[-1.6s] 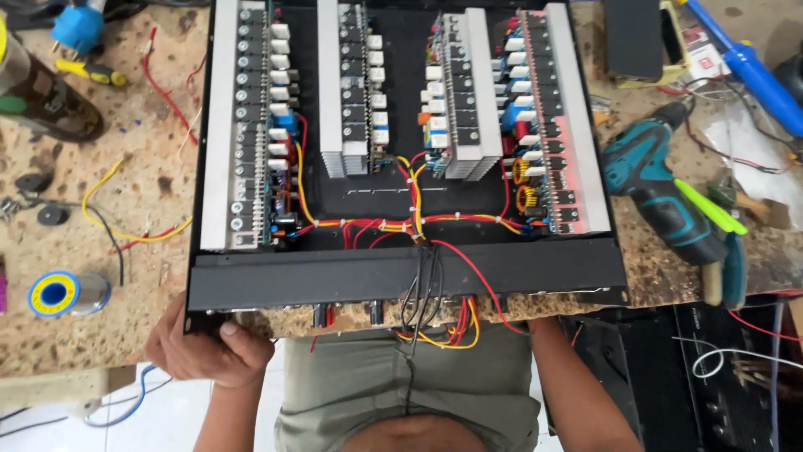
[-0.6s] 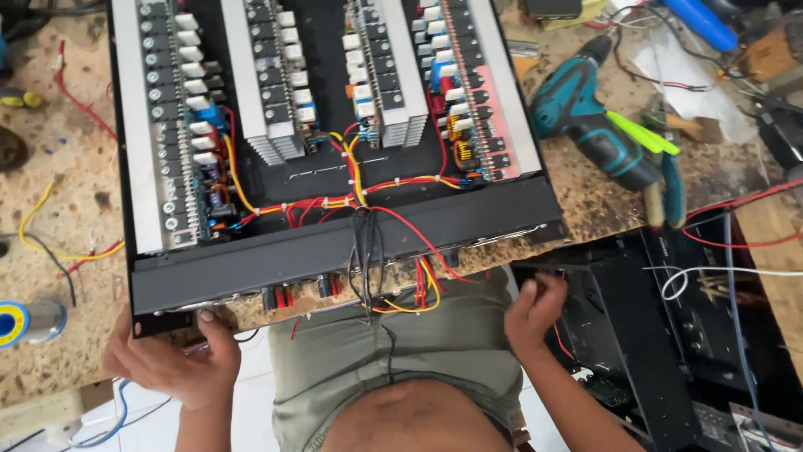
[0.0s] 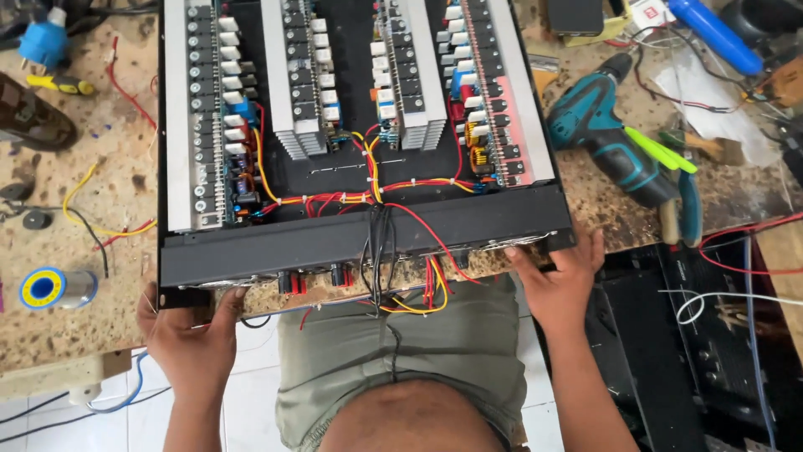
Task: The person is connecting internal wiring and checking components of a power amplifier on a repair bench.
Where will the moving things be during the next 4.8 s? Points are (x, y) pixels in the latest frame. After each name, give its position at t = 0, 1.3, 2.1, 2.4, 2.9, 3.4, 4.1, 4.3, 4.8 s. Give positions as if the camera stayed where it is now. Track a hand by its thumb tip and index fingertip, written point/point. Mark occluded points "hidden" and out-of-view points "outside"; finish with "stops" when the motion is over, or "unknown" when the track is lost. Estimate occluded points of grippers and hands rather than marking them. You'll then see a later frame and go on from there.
loose red wire: (433, 234) (433, 234) (449, 234) (448, 232) (445, 224) (443, 221) (416, 232) (423, 228) (426, 225)
bundle of black wires: (379, 255) (379, 255) (383, 274) (371, 289) (381, 299) (367, 291) (352, 272) (353, 268) (358, 264)
left hand: (237, 293)/(212, 311) (222, 365)/(173, 343) (383, 307)/(372, 305) (356, 320)/(383, 302) (352, 353)/(378, 309) (349, 340)/(360, 318) (411, 328)/(417, 311) (406, 337)/(416, 305) (409, 349)/(422, 315)
right hand: (509, 252)/(534, 237) (465, 302)/(486, 276) (472, 314)/(485, 304) (467, 309)/(475, 306) (465, 307)/(472, 307) (478, 304)/(483, 306) (449, 337)/(447, 315) (445, 336)/(442, 316) (444, 312)/(442, 306)

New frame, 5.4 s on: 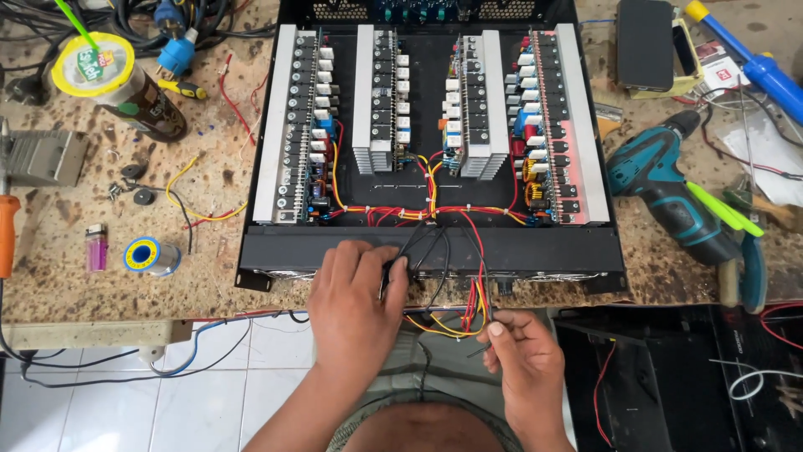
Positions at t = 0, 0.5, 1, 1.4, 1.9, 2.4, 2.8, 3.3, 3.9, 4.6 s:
loose red wire: (479, 246) (481, 249) (477, 243) (490, 238) (507, 242) (487, 249) (502, 251) (505, 250) (494, 250) (494, 250)
bundle of black wires: (419, 264) (422, 262) (426, 265) (440, 264) (453, 267) (451, 279) (448, 288) (442, 292) (435, 295) (436, 297)
loose yellow wire: (464, 334) (464, 334) (464, 334) (464, 334) (464, 334) (464, 334) (464, 334) (464, 334) (464, 334) (532, 327)
left hand: (401, 261)/(394, 256) (396, 251)/(390, 254) (413, 268)/(409, 263) (480, 316)/(481, 268) (415, 257)/(408, 256) (464, 319)/(449, 297) (445, 335)/(432, 313) (431, 351)/(432, 343) (425, 352)/(431, 350) (421, 369)/(435, 365)
right hand: (495, 327)/(490, 322) (479, 322)/(465, 312) (474, 315)/(457, 312) (501, 312)/(484, 314) (521, 306)/(504, 304) (475, 328)/(461, 335) (534, 331)/(524, 319) (541, 326)/(531, 319) (508, 344)/(501, 331) (547, 336)/(544, 331)

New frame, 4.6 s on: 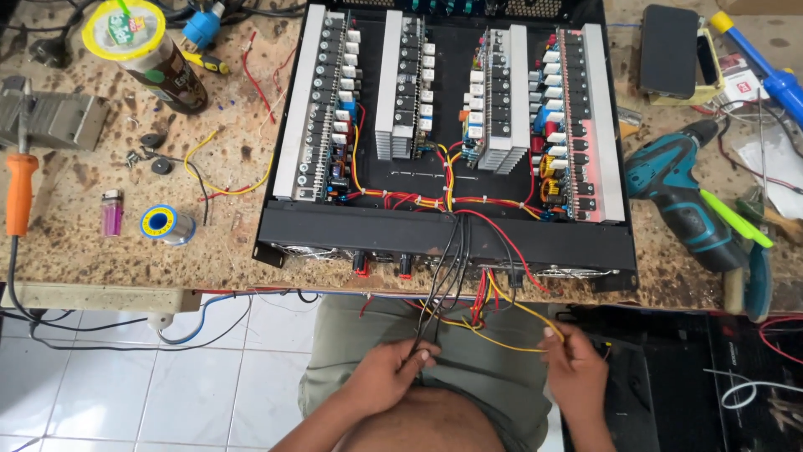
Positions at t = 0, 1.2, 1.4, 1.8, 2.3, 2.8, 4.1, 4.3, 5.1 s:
bundle of black wires: (443, 286) (436, 286) (436, 287) (439, 290) (466, 304) (453, 309) (444, 306) (448, 306) (456, 308)
loose yellow wire: (540, 319) (514, 334) stops
left hand: (425, 354)/(437, 353) (425, 375)/(414, 382) (426, 381)/(406, 389) (425, 381)/(427, 380) (389, 374)/(404, 349) (456, 380)/(478, 376) (452, 357)/(464, 359) (460, 371)/(466, 374) (460, 391)/(465, 393)
right hand: (549, 333)/(545, 328) (411, 339)/(437, 295) (411, 323)/(420, 305) (416, 321)/(413, 324) (453, 375)/(445, 370) (446, 413)/(448, 384) (500, 419)/(481, 383) (495, 418)/(479, 388) (493, 418)/(488, 414)

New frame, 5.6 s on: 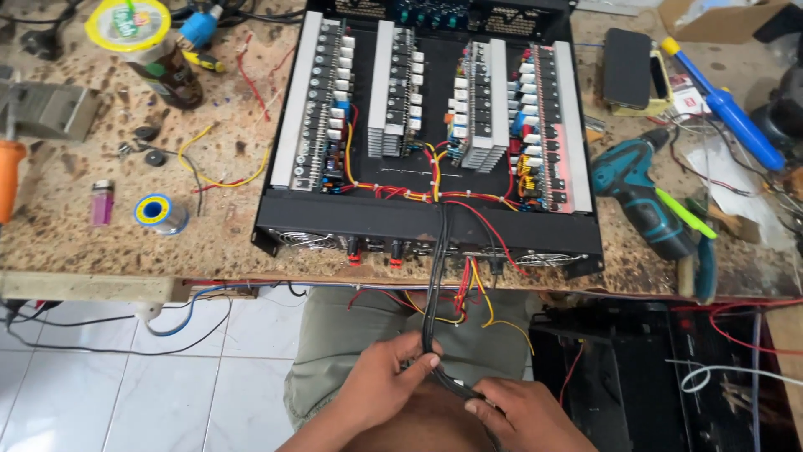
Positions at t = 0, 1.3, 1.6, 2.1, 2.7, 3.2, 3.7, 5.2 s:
drink cup with yellow lid and green straw: (152, 56) (152, 56) (152, 56) (152, 56) (152, 56) (152, 56) (152, 56) (52, 144)
left hand: (435, 357)/(438, 361) (428, 351)/(432, 354) (425, 349)/(430, 351) (421, 352)/(427, 342) (372, 394)/(362, 341) (354, 372)/(362, 348) (331, 354)/(344, 356) (81, 144)/outside
right hand: (471, 403)/(483, 407) (491, 394)/(476, 366) (497, 391)/(482, 375) (499, 393)/(500, 358) (492, 362)/(497, 338) (489, 350)/(493, 330) (487, 346)/(490, 333) (490, 341)/(489, 330)

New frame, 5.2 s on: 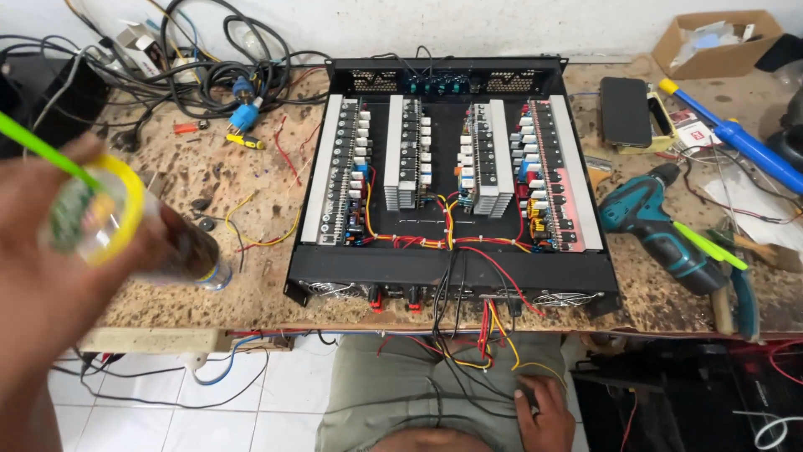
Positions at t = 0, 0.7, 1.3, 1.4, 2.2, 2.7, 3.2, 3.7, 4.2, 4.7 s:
drink cup with yellow lid and green straw: (132, 226) outside outside outside outside (448, 451) (450, 449) (442, 445) (312, 440) (172, 161)
left hand: (153, 225)/(104, 151) outside outside outside outside outside outside/(473, 447) outside/(464, 447) outside/(332, 390) (191, 148)/(147, 109)

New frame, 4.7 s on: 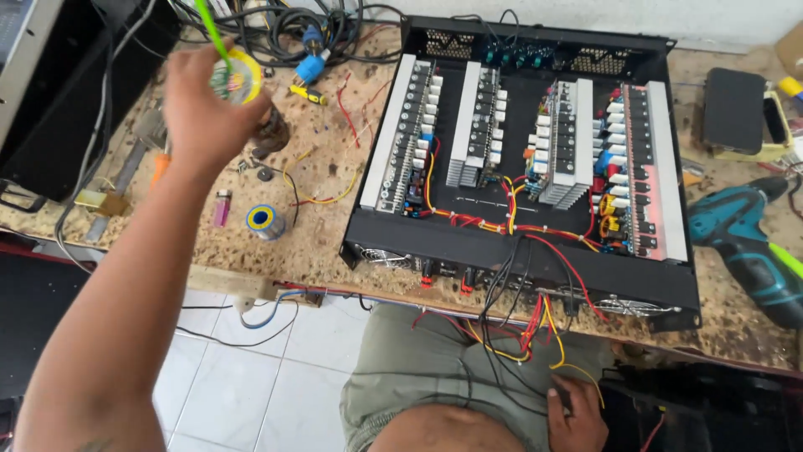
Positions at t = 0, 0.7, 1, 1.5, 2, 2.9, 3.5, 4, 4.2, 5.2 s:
drink cup with yellow lid and green straw: (247, 103) (285, 95) stops
left hand: (267, 91)/(230, 45) (313, 81)/(263, 46) (353, 102)/(353, 86) (419, 171)/(424, 178) (420, 172)/(423, 171) (519, 166)/(511, 181) (516, 169)/(501, 185) (515, 174)/(507, 188) (519, 176)/(508, 183) (519, 198)/(497, 186)

